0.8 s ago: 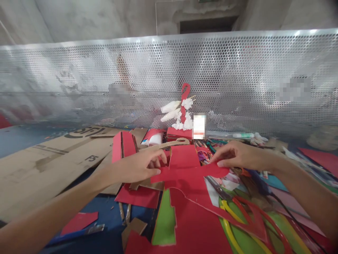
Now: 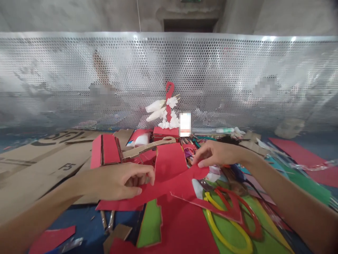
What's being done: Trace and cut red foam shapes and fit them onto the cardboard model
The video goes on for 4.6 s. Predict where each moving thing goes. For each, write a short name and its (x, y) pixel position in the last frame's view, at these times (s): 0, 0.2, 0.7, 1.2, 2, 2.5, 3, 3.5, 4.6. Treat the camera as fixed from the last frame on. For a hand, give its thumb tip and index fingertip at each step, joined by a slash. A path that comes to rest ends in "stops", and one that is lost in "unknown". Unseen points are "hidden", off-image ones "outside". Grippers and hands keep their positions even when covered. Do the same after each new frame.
red foam strip: (169, 186) (169, 187) (170, 189) (160, 201) (149, 212) (148, 213) (168, 198) (172, 200) (169, 203)
left hand: (139, 194)/(147, 188) (147, 188)/(148, 187) (148, 192)/(148, 190) (132, 207)/(140, 205) (122, 211)/(154, 208) (120, 211)/(151, 207) unknown
right hand: (200, 168)/(194, 168) (201, 167)/(194, 167) (201, 170)/(194, 169) (193, 179)/(186, 177) (183, 189)/(177, 187) (182, 188)/(176, 188) (182, 187)/(177, 188) (186, 180)/(181, 181) (201, 166)/(195, 161)

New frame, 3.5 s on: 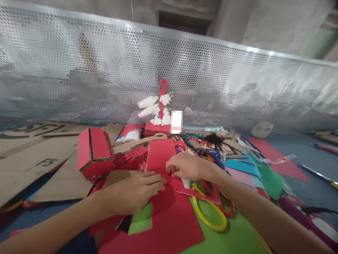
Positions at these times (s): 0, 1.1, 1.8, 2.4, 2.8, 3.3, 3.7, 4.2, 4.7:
pink marker pen: hidden hidden (183, 177) (183, 186) (183, 182) (182, 184) (185, 180) (186, 180) (189, 178)
right hand: (176, 173)/(172, 175) (189, 160)/(185, 156) (181, 178)/(179, 183) (179, 189)/(175, 192) (178, 185)/(176, 189) (177, 185)/(174, 189) (180, 182)/(177, 186) (182, 181)/(181, 186) (183, 179)/(183, 185)

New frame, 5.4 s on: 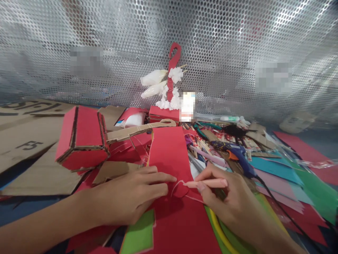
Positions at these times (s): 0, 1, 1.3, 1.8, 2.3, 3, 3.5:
pink marker pen: (205, 183) (205, 187) (203, 188) (203, 186) (199, 192) (199, 193) (223, 168)
right hand: (200, 184)/(201, 194) (200, 189)/(197, 197) (201, 190)/(196, 197) (198, 192)/(194, 200) (193, 194)/(189, 202) (192, 196)/(188, 204) (214, 173)/(205, 169)

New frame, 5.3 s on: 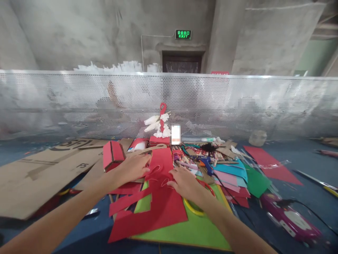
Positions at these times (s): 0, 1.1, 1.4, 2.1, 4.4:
red foam strip: (136, 197) (137, 196) (137, 194) (142, 192) (153, 174)
scissors with yellow and red handles: (194, 205) (194, 205) (194, 205) (194, 205) (186, 174)
right hand: (168, 183)/(170, 177) (169, 183)/(171, 177) (169, 183)/(170, 176) (185, 184)/(185, 178) (175, 182)/(179, 182)

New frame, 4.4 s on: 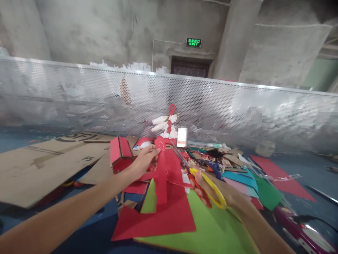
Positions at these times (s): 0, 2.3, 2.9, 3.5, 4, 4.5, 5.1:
scissors with yellow and red handles: (196, 176) (187, 178) stops
right hand: (188, 183)/(190, 185) (184, 176)/(182, 184) (178, 176)/(179, 183) (179, 175)/(180, 181) (179, 175)/(180, 181) (178, 176)/(179, 185) (181, 175)/(179, 182)

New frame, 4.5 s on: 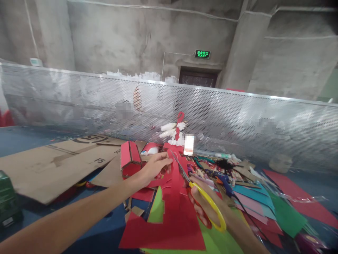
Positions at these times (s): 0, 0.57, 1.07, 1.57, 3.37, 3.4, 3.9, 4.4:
red foam strip: (176, 185) (176, 184) (179, 181) (179, 177) (181, 175) stops

